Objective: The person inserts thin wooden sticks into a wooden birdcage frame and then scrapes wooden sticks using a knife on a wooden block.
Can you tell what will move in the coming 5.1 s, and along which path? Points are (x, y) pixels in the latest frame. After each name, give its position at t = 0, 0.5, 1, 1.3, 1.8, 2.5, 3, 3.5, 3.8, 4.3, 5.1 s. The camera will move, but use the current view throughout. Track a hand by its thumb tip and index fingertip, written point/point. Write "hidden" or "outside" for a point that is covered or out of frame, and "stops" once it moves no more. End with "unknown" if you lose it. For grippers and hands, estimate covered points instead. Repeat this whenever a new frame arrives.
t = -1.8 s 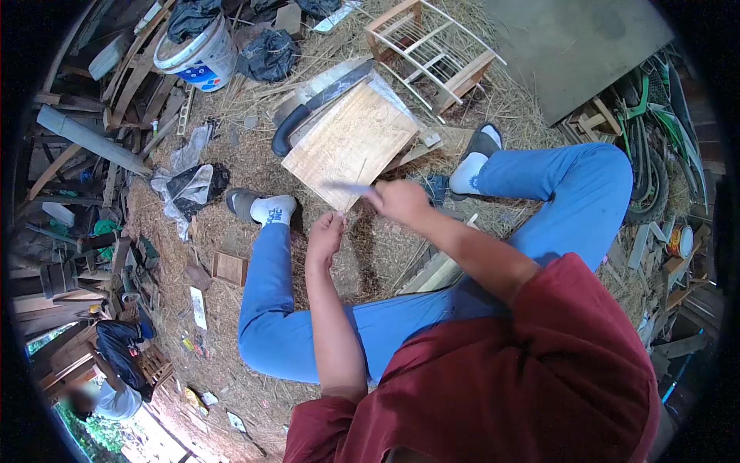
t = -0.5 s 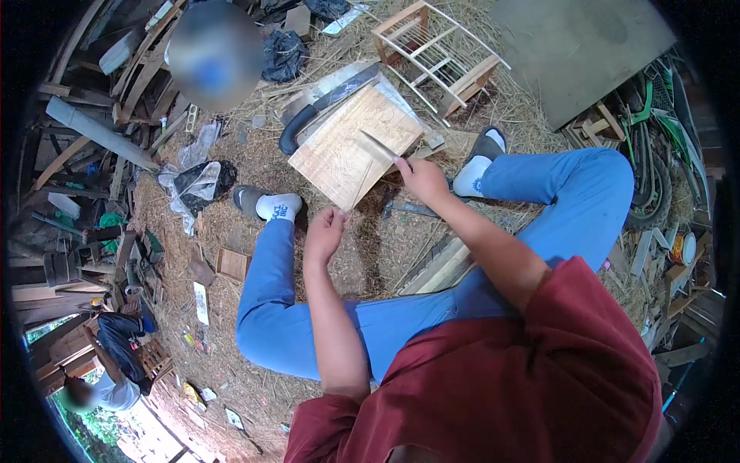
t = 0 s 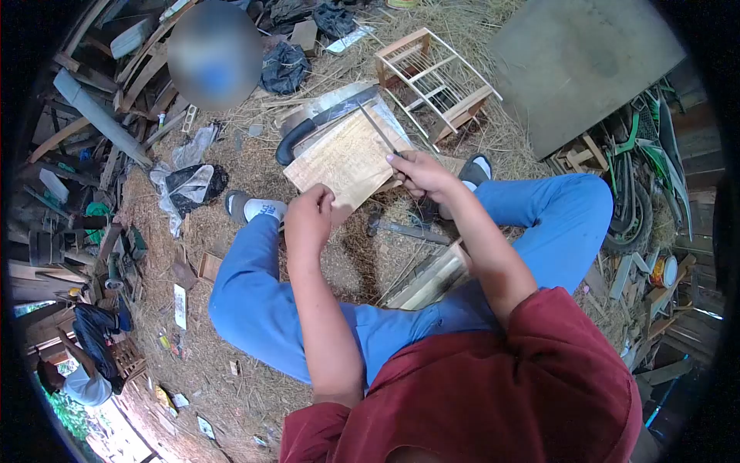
black-handled knife: (387, 141) (413, 107) (380, 133) (373, 167) (340, 213) (343, 212) (342, 211) (346, 218) (351, 212) (369, 178) (363, 184)
thin wooden stick: (358, 179) (334, 130) (351, 166) (345, 183) (349, 189) stops
left hand: (331, 199)/(328, 200) (339, 154)/(340, 153) (329, 162)/(344, 163) (330, 208)/(330, 211) (332, 224)/(331, 229) stops
right hand: (387, 159)/(393, 169) (400, 132)/(403, 144) (384, 153)/(387, 170) (386, 179)/(394, 188) (352, 220)/(365, 219) (353, 218)/(370, 220) (351, 219)/(367, 220) (355, 223)/(370, 224) (363, 217)/(380, 221) (378, 186)/(392, 199) (370, 191)/(387, 201)

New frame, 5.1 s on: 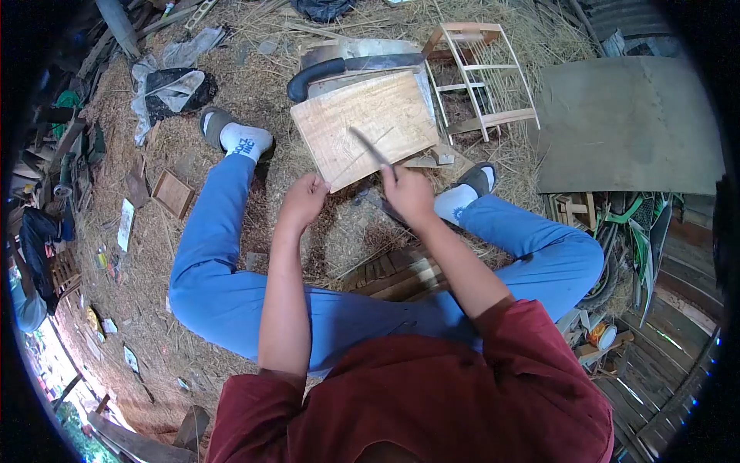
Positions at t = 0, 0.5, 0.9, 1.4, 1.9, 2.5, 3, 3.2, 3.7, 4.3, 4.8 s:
black-handled knife: (377, 155) (388, 150) (387, 149) (370, 168) (359, 182) (376, 172) (373, 173) (423, 135) (479, 115) (506, 118) (518, 122)
thin wooden stick: (360, 155) (360, 156) (361, 155) (362, 156) (362, 158) (363, 157) (362, 159) (368, 161) (417, 161) (438, 153) (454, 150)
left hand: (326, 186)/(320, 194) (327, 184)/(320, 193) (328, 184)/(320, 194) (328, 185)/(321, 193) (329, 185)/(321, 193) (329, 187)/(321, 191) (328, 186)/(321, 191) (333, 188)/(323, 192) (368, 191)/(358, 195) (383, 194)/(370, 196) (392, 194)/(381, 194)
right hand: (383, 167)/(394, 183) (396, 164)/(406, 180) (393, 163)/(405, 176) (381, 180)/(397, 189) (369, 190)/(387, 198) (394, 173)/(408, 184) (384, 184)/(400, 194) (423, 144)/(417, 161) (449, 132)/(440, 138) (467, 134)/(461, 137) (476, 136)/(470, 140)

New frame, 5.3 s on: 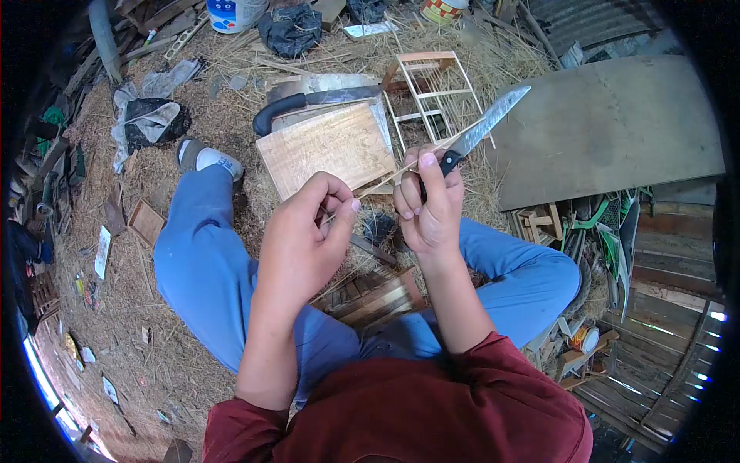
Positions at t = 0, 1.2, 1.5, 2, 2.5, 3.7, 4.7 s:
black-handled knife: (472, 137) (381, 168) (324, 200) (311, 215) (312, 207) (329, 191) (326, 197)
thin wooden stick: (410, 164) (340, 172) (327, 185) stops
left hand: (352, 207)/(344, 201) (313, 202)/(308, 204) (296, 209)/(293, 212) (287, 213)/(282, 217) stops
right hand: (424, 155)/(425, 156) (381, 179)/(366, 199) (335, 214)/(340, 226) (318, 226)/(333, 236) (327, 213)/(339, 225) (338, 203)/(350, 216) (334, 206)/(344, 220)

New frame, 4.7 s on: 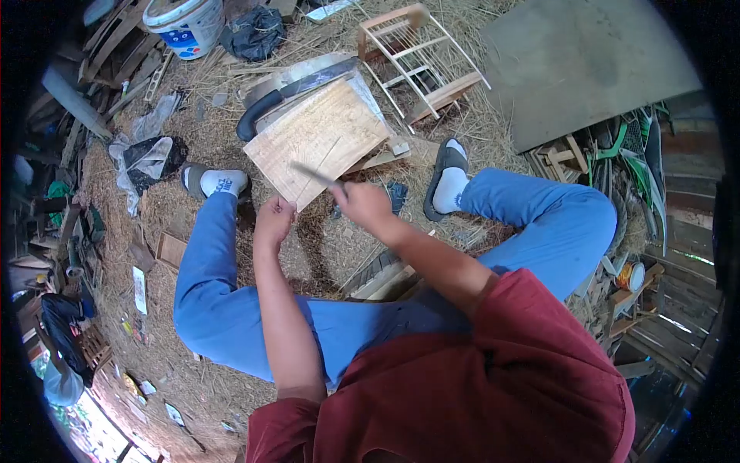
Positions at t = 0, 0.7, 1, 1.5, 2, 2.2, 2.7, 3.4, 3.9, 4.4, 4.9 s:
black-handled knife: (324, 181) (352, 146) (341, 158) (324, 178) (317, 187) (325, 173) (325, 177) (325, 184) (327, 185) (326, 184) (336, 173)
right hand: (333, 188)/(349, 199) (356, 156)/(368, 172) (343, 173)/(359, 184) (332, 192)/(352, 197) (328, 196)/(349, 201) (331, 187)/(351, 194) (334, 184)/(354, 193) (343, 178)/(363, 189) (343, 179)/(363, 190) (336, 192)/(358, 197) (356, 164)/(373, 177)

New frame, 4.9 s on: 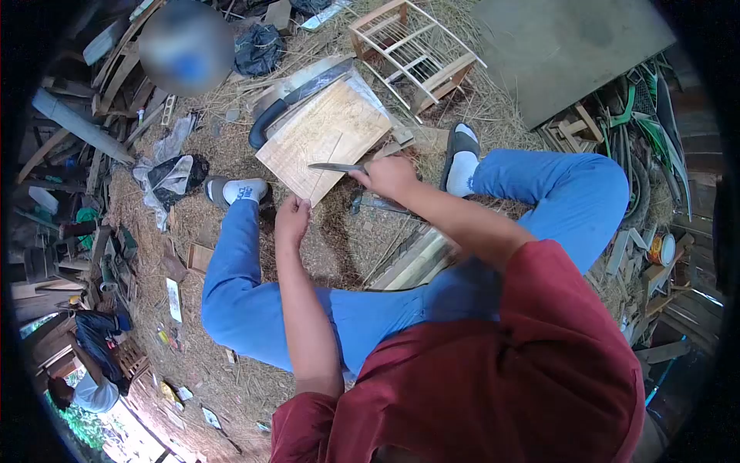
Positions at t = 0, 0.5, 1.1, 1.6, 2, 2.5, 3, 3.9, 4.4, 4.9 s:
black-handled knife: (345, 168) (357, 146) (346, 157) (342, 164) (352, 154) (339, 170) (346, 153) (343, 151) (335, 173) (356, 148)
right hand: (362, 157)/(381, 168) (362, 152)/(382, 165) (357, 164)/(377, 171) (351, 168)/(371, 174) (357, 163)/(375, 175) (346, 175)/(367, 185) (349, 164)/(365, 178) (351, 160)/(368, 173) (348, 173)/(367, 183) (361, 156)/(380, 171)

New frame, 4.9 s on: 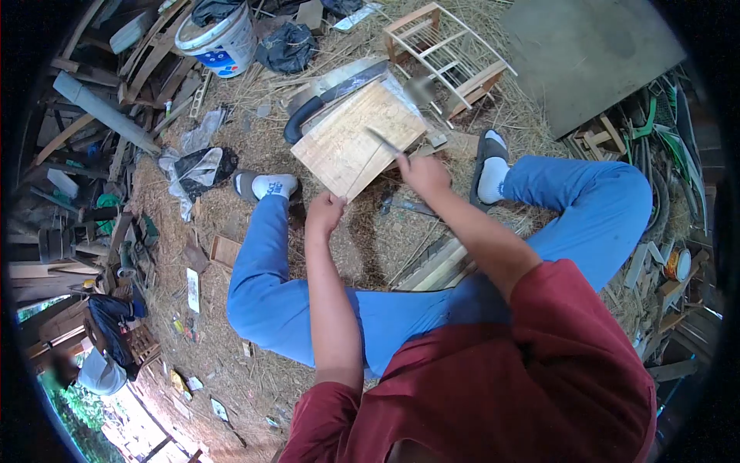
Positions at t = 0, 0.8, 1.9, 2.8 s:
black-handled knife: (392, 148) (385, 161) (388, 148) (376, 153)
right hand: (397, 157)/(414, 172) (390, 170)/(409, 179) (390, 160)/(408, 172) (389, 156)/(406, 171)

